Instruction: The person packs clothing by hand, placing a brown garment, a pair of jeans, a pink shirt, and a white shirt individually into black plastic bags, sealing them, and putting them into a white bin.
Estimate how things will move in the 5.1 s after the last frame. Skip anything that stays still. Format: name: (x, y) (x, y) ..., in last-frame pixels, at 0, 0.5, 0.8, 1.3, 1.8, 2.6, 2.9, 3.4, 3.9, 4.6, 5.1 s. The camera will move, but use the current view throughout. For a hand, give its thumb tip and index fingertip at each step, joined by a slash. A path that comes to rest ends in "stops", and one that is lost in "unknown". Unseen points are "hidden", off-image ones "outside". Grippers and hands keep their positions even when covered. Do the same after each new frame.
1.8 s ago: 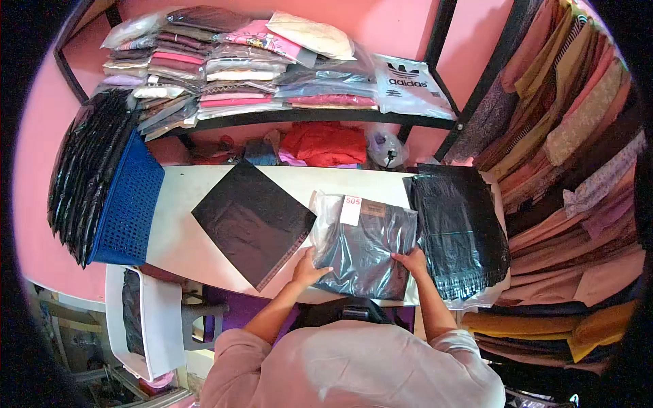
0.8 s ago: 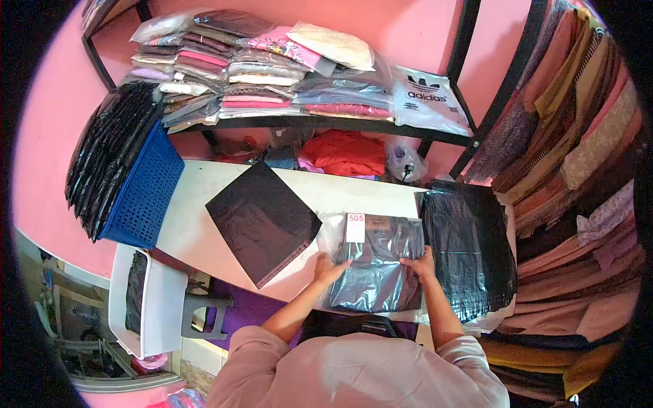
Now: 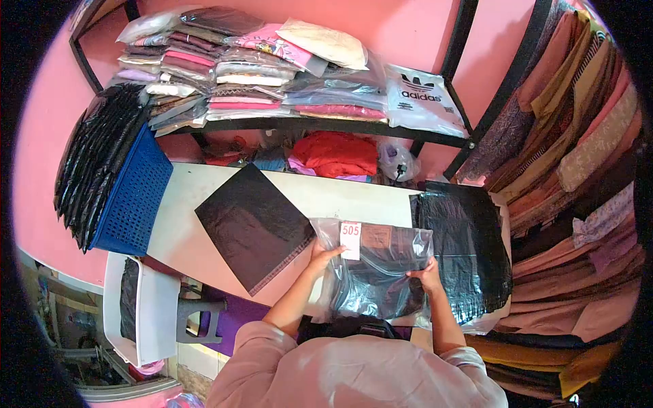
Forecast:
jeans in clear plastic bag: (371, 269) (377, 272) (373, 268) (375, 259) (379, 257) (373, 294) (344, 308) (324, 307) (345, 309) hidden hidden
black plastic mailer bag: (254, 227) (254, 227) (254, 227) (254, 227) (254, 227) (291, 228) (283, 232) (279, 233) (306, 240) (330, 236) (347, 237)
left hand: (346, 251)/(332, 229) (342, 246)/(333, 229) (333, 242)/(322, 234) (358, 249)/(357, 248) (349, 255)/(347, 256) (286, 269)/(290, 258) (283, 258)/(285, 251) (287, 254)/(290, 245) (309, 270)/(315, 259) (323, 305)/(332, 299) (314, 293)/(327, 282)
right hand: (406, 275)/(414, 253) (413, 275)/(416, 255) (407, 264)/(427, 231) (385, 258)/(378, 243) (368, 260)/(371, 251) (376, 298)/(376, 285) (341, 317)/(333, 305) (311, 308)/(308, 303) (336, 279)/(339, 278) (337, 251)/(346, 234) (354, 272)/(363, 254)

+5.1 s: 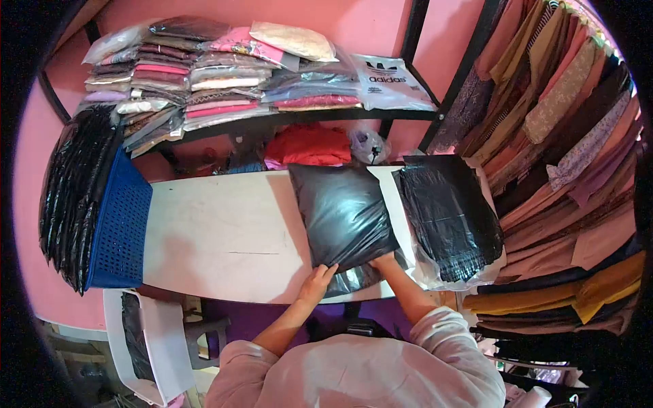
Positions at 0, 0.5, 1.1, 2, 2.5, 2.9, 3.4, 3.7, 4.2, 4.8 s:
black plastic mailer bag: (344, 219) (347, 227) (345, 226) (346, 195) (338, 203) (340, 221) (338, 212) (336, 215) (336, 215) (336, 224)
left hand: (326, 278)/(337, 265) (320, 277)/(313, 261) (309, 268)/(311, 263) (272, 176)/(271, 195) (281, 245)/(271, 247) (308, 242)/(306, 239) (333, 209)/(327, 194) (323, 195)/(312, 175) (317, 191)/(302, 172) (310, 257)/(306, 236)
right hand: (357, 251)/(361, 233) (409, 254)/(409, 245) (389, 257)/(385, 249) (410, 161)/(415, 178) (400, 236)/(405, 238) (392, 240)/(394, 233) (349, 213)/(358, 197) (343, 194)/(356, 176) (343, 195)/(358, 176) (368, 255)/(376, 234)

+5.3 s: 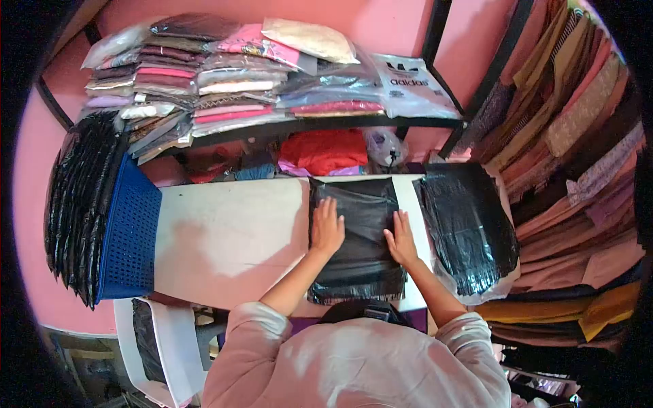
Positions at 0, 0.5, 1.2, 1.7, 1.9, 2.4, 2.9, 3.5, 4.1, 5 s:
black plastic mailer bag: (356, 239) (352, 229) (354, 235) (356, 231) (358, 230) (358, 229) (356, 227) (369, 214) (364, 255) (353, 271)
left hand: (341, 217)/(332, 200) (333, 201)/(321, 182) (311, 292)/(327, 280) (311, 283)/(312, 280) (313, 273)/(311, 271) (314, 266)/(307, 262) (324, 280)/(326, 262) (315, 210)/(310, 205) (327, 222)/(312, 214) (300, 253)/(296, 256)
right hand: (386, 231)/(398, 212) (364, 204)/(376, 183) (406, 290)/(394, 272) (402, 274)/(401, 271) (404, 265)/(405, 271) (401, 263)/(404, 264) (398, 272)/(393, 255) (429, 207)/(430, 200) (394, 206)/(397, 213) (406, 282)/(403, 277)

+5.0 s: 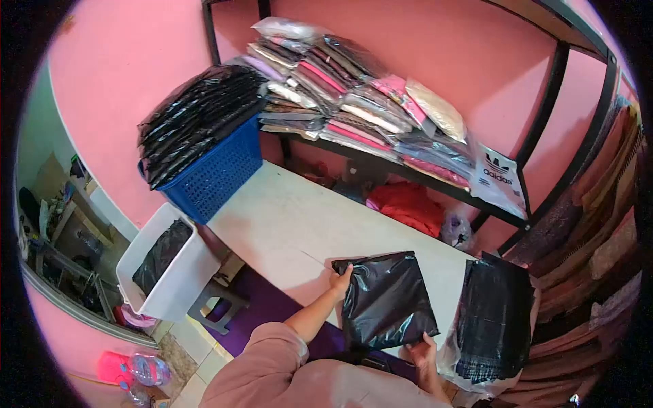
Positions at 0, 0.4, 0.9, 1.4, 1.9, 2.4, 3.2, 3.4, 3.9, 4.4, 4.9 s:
black plastic mailer bag: (386, 300) (329, 303) (254, 286) (218, 257) (168, 263) (150, 267) (158, 275) (152, 276) (161, 283) (157, 279) (157, 270)
left hand: (353, 265)/(347, 268) (281, 276)/(279, 275) (203, 265)/(204, 268) (173, 244)/(176, 248) (136, 245)/(142, 247) (122, 256)/(129, 264) (137, 272)/(138, 279) (144, 257)/(141, 246) (155, 268)/(159, 253) unknown
right hand: (422, 332)/(421, 328) (355, 333)/(357, 328) (279, 305)/(280, 300) (226, 264)/(229, 258) (167, 272)/(174, 265) (144, 264)/(150, 258) (157, 281)/(168, 275) (151, 279)/(157, 260) (156, 285)/(173, 268) (149, 297)/(162, 276) (179, 336)/(182, 329)

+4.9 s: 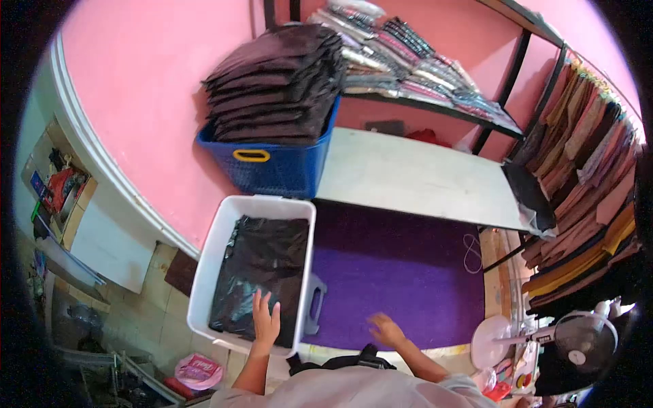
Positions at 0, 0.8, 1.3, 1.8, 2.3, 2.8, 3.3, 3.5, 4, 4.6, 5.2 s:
black plastic mailer bag: (530, 197) (530, 197) (530, 197) (530, 197) (530, 197) (531, 193) (539, 182) (513, 178) (478, 180) (450, 175) (444, 160)
left hand: (279, 305)/(269, 294) (388, 277)/(380, 272) (436, 211)/(429, 194) (450, 204)/(432, 191) (447, 204)/(431, 194) (445, 205)/(429, 195) (454, 199)/(439, 190) (484, 187)/(472, 182) (454, 181)/(450, 186) (456, 181)/(442, 169) (458, 174)/(446, 161)
right hand: (370, 330)/(368, 320) (451, 315)/(449, 312) (488, 282)/(489, 280) (530, 194)/(531, 192) (520, 201)/(523, 193) (522, 197)/(526, 199) (519, 175)/(519, 176) (496, 185)/(495, 187) (493, 198)/(490, 189) (477, 195)/(470, 191) (468, 81)/(466, 72)

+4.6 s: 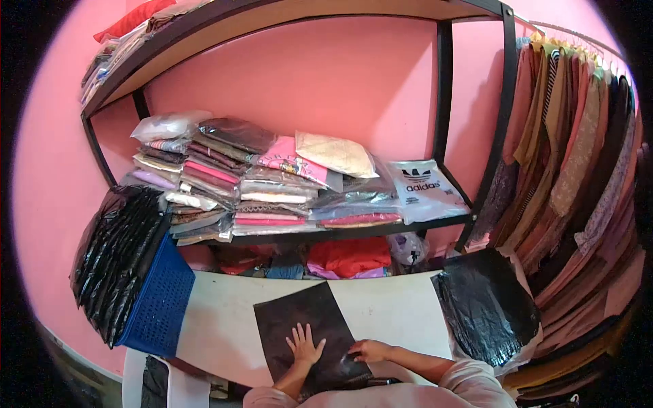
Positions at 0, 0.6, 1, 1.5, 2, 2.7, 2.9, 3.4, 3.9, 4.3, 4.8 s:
black plastic mailer bag: (309, 339) (304, 320) (307, 326) (310, 333) stops
cream garment in white and clear pouch: (336, 155) (333, 152) (388, 166) (422, 220) (408, 318) (415, 322) (429, 289) (417, 306) (410, 315) (413, 314) (411, 308)
left hand: (325, 341)/(306, 326) (324, 335)/(307, 318) (324, 334)/(308, 317) (324, 337)/(308, 321) (335, 319)/(324, 308) (384, 279)/(386, 282) (377, 255)/(378, 257) (369, 311)/(366, 315) (371, 332)/(367, 333) (409, 337)/(408, 318) (410, 318)/(403, 297)
right hand: (355, 362)/(348, 353) (346, 166)/(338, 152) (404, 174)/(396, 165) (430, 257)/(424, 249) (425, 349)/(424, 336) (461, 282)/(456, 284) (488, 257)/(483, 261) (468, 322)/(466, 324) (447, 332)/(451, 324) (420, 355)/(417, 329) (413, 320)/(420, 295)

